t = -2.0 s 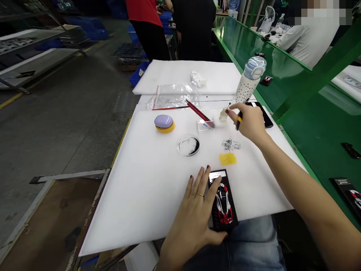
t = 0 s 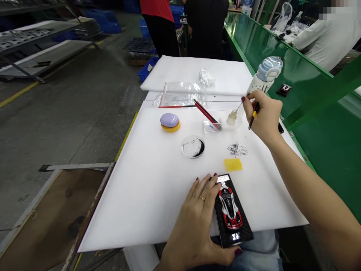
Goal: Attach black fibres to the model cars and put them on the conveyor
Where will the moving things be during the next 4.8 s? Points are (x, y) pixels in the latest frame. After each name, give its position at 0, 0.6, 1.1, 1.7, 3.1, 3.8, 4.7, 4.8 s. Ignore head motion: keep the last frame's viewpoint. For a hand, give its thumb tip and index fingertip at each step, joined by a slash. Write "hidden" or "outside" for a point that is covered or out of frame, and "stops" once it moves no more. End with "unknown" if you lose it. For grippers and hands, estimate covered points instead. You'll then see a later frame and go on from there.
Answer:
black tweezers with yellow band: (254, 116) (258, 129) (254, 131) (264, 130) (262, 167) (266, 164) (273, 172) (271, 182)
left hand: (237, 254)/(222, 187) (229, 225)/(220, 182) (239, 243)/(220, 183) (238, 245)/(220, 183) (247, 246)/(230, 185) (244, 244)/(228, 184) (247, 250)/(222, 181) (243, 236)/(223, 180)
right hand: (241, 97)/(244, 104) (243, 136)/(245, 138) (237, 139)/(244, 140) (247, 136)/(253, 137) (239, 170)/(245, 173) (244, 164)/(250, 169) (255, 171)/(262, 177) (254, 178)/(259, 185)

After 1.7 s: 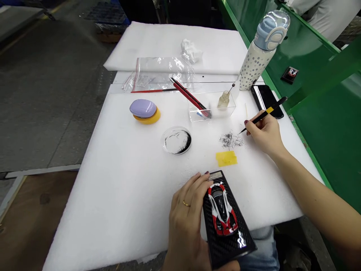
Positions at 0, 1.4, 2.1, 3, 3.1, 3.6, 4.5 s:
black tweezers with yellow band: (263, 115) (263, 164) (267, 158) (279, 172) (277, 187) (266, 191) (265, 192)
red and white model car on black base: (224, 213) (228, 208) (225, 210) (228, 209) (230, 210) (234, 211) (234, 212)
left hand: (233, 268)/(211, 183) (245, 262)/(223, 186) (241, 266)/(220, 185) outside/(213, 182) (239, 259)/(214, 181) (229, 228)/(214, 181) (239, 256)/(214, 182)
right hand: (243, 123)/(250, 125) (233, 170)/(242, 171) (240, 160)/(247, 163) (255, 172)/(262, 177) (253, 182)/(260, 189) (247, 192)/(253, 199) (244, 193)/(250, 198)

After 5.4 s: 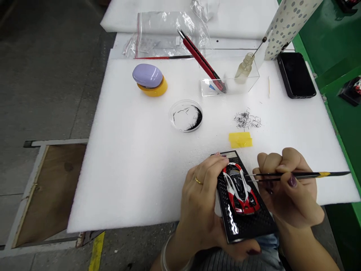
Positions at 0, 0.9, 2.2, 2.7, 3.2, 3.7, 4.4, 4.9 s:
black tweezers with yellow band: (303, 175) (349, 212) hidden (272, 214) (279, 91) outside (315, 186) (315, 53)
glue needle with black ball tip: (259, 47) (259, 47) (259, 47) (259, 47) (259, 47) (295, 133) (260, 177) (279, 32)
red and white model car on black base: (241, 193) (251, 172) outside outside outside outside hidden hidden
red and white model car on black base: (353, 90) (353, 90) outside (261, 184) (235, 189) stops
left hand: (256, 221)/(229, 163) (326, 248)/(248, 167) unknown
right hand: (284, 173)/(284, 176) (321, 179)/(290, 176) outside (262, 197)/(274, 195) (267, 69)/(264, 82) (329, 90)/(339, 122) (284, 153)/(289, 170) outside/(300, 21)

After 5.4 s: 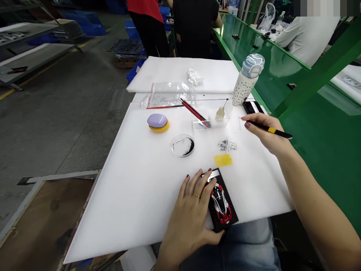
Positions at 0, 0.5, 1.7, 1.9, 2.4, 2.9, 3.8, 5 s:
black tweezers with yellow band: (267, 129) (250, 130) (246, 130) (247, 130) (253, 157) (255, 159) (246, 187) (246, 186)
left hand: (220, 228)/(217, 181) (218, 223)/(216, 181) (220, 223)/(216, 180) (220, 224)/(216, 181) (221, 225)/(215, 180) (223, 228)/(215, 180) (227, 244)/(212, 177) (227, 242)/(212, 177)
right hand: (242, 124)/(243, 123) (232, 136)/(239, 138) (231, 139)/(237, 140) (228, 138)/(238, 140) (231, 164)/(243, 164) (235, 164)/(247, 165) (232, 187)/(238, 192) (231, 189)/(237, 191)

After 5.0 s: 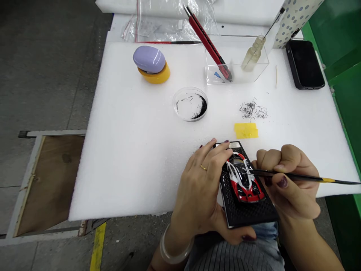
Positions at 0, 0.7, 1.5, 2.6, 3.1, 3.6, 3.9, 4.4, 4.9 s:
black tweezers with yellow band: (306, 178) (339, 189) outside outside outside (305, 165) (279, 49) (318, 172) (308, 173)
glue needle with black ball tip: (274, 23) (274, 23) (274, 23) (274, 23) (274, 23) (274, 23) (266, 35) (258, 171) (256, 164)
red and white model car on black base: (245, 183) (252, 178) outside outside outside outside outside hidden hidden
red and white model car on black base: outside outside outside outside hidden (237, 184) (237, 182) (235, 176) (234, 176)
left hand: (272, 260)/(235, 152) (295, 249)/(241, 153) (228, 166)/(206, 136) unknown
right hand: (274, 176)/(281, 179) (306, 164)/(297, 162) outside outside outside (277, 140)/(270, 139) (270, 27)/(267, 43) (287, 136)/(298, 154) (272, 146)/(284, 161)

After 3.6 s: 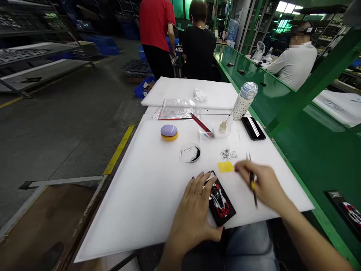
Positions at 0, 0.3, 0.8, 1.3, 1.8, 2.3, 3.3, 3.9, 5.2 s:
black tweezers with yellow band: (252, 181) (232, 124) (256, 183) (255, 186) (253, 130) (250, 121) (244, 136) stops
glue needle with black ball tip: (228, 118) (224, 120) (230, 190) (231, 187) (232, 121) (232, 115) (225, 120) stops
left hand: (218, 224)/(217, 179) (221, 237)/(216, 177) (224, 231)/(213, 179) (225, 228)/(214, 179) (223, 232)/(214, 182) (223, 232)/(214, 183) (223, 231)/(214, 182) stops
right hand: (236, 169)/(233, 169) (225, 118)/(226, 122) (239, 166)/(248, 176) (236, 173)/(245, 182) (241, 114)/(246, 124) (236, 107)/(243, 116) (230, 141)/(237, 142) (233, 143)/(237, 144) (234, 143)/(238, 143)

